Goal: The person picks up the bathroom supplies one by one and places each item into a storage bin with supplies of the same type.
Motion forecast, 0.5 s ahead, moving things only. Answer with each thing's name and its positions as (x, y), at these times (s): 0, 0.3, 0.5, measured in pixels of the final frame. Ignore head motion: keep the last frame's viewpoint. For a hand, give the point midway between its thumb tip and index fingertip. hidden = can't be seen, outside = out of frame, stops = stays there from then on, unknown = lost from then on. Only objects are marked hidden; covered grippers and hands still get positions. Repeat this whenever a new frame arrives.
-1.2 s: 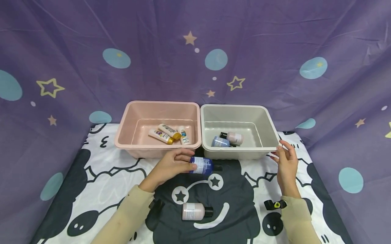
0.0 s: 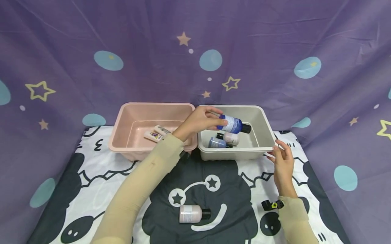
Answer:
dark blue bottle with black cap: (233, 125) (237, 119) (240, 117)
left hand: (221, 118) (227, 113) (230, 111)

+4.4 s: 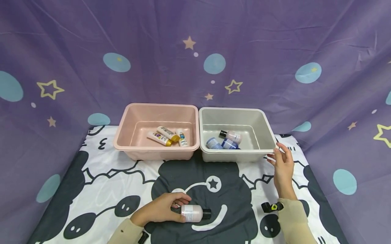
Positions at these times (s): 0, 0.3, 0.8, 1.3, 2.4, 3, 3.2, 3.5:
large pale pink bottle with black cap: (195, 213) (195, 214) (196, 212) (197, 205) (214, 160) (229, 127) (236, 122) (243, 116)
left hand: (185, 209) (184, 211) (185, 206) (186, 197) (199, 154) (215, 122) (223, 116) (231, 110)

